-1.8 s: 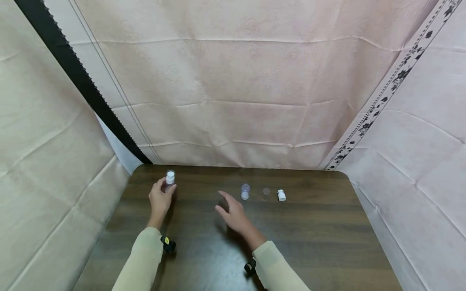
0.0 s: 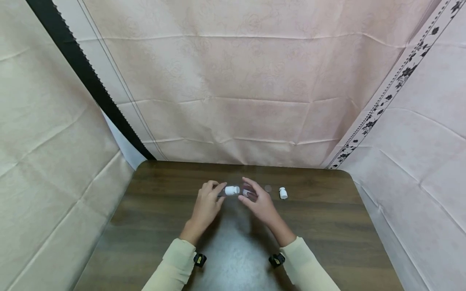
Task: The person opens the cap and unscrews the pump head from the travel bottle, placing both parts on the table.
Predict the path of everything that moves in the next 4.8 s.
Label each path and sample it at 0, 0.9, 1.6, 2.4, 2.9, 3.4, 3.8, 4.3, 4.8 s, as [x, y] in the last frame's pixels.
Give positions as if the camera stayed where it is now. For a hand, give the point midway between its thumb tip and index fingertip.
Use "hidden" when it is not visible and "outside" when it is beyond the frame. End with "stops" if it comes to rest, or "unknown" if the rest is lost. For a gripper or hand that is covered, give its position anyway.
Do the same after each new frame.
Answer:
clear travel bottle: [221, 193] [242, 198] [244, 202] [246, 206] [247, 208] [237, 206] stops
white pump head: [232, 191] [252, 198] [254, 201] [256, 205] [258, 208] [247, 204] stops
clear plastic cap: [236, 190] [256, 198] [259, 201] [261, 205] [263, 208] [262, 207] [266, 206] [271, 204] [269, 203]
left hand: [224, 191] [241, 196] [246, 200] [248, 204] [248, 207] [238, 205] stops
right hand: [238, 187] [249, 197] [252, 201] [254, 205] [255, 207] [259, 208] [262, 206] stops

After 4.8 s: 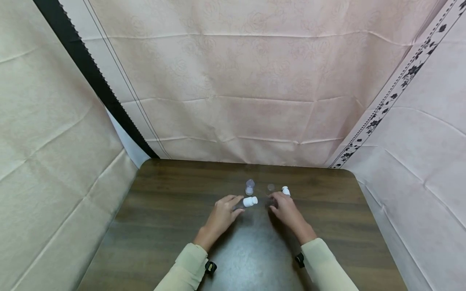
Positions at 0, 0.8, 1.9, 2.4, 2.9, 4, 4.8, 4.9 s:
clear travel bottle: [240, 205] [239, 205] [249, 206] [254, 206] stops
white pump head: [250, 201] [250, 202] [259, 204] [262, 206] [265, 206] stops
left hand: [242, 204] [243, 204] [250, 204] [253, 203] [255, 205] stops

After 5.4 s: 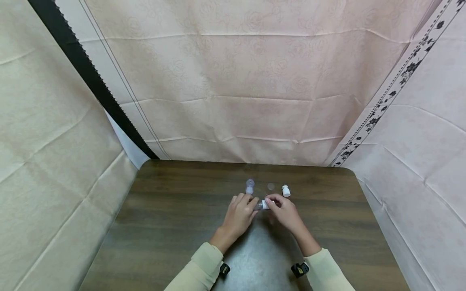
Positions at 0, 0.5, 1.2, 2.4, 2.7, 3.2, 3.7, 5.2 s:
clear travel bottle: [257, 206] [257, 206] [258, 207] [256, 207] [256, 207] [254, 207] [252, 205] [248, 202]
white pump head: [266, 205] [267, 206] [267, 206] [267, 200] [273, 195] [284, 194] [288, 201] [290, 208]
left hand: [257, 205] [258, 206] [257, 206] [258, 207] [257, 207] [254, 206] [252, 204] [249, 200]
right hand: [264, 199] [262, 204] [266, 199] [267, 201] [272, 196] [283, 195] [287, 200] [288, 206]

